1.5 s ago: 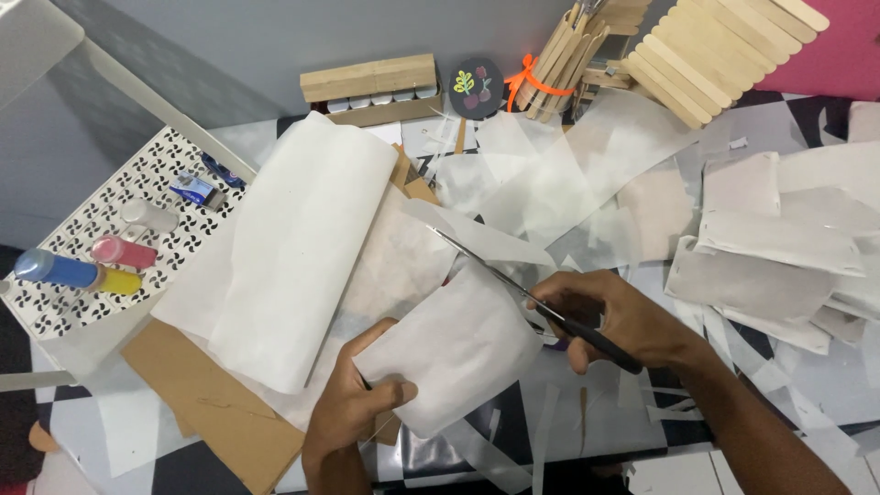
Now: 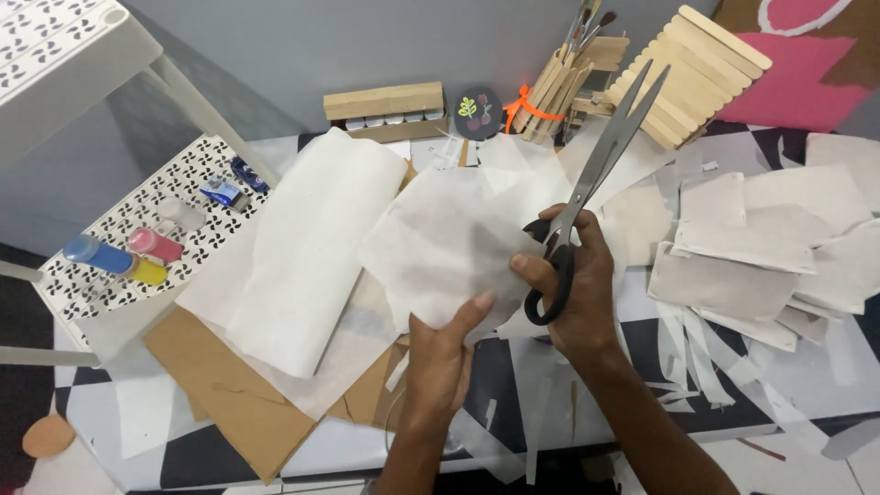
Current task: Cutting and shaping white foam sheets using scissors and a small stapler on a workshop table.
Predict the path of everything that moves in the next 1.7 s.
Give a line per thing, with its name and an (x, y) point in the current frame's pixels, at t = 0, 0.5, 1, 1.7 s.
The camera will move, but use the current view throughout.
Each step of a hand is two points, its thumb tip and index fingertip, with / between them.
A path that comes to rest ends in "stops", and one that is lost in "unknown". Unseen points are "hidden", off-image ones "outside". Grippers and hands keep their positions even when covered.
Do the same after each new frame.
black-handled scissors: (580, 203) (510, 326) (504, 300) (543, 244)
white foam sheet pouch: (447, 254) (408, 253) (414, 260) (395, 241)
left hand: (483, 294)/(477, 266) (445, 281)/(426, 254) (447, 285)/(422, 256) (442, 268)/(422, 244)
right hand: (516, 257)/(543, 223) (488, 377)/(478, 323) (482, 347)/(477, 312) (544, 292)/(556, 243)

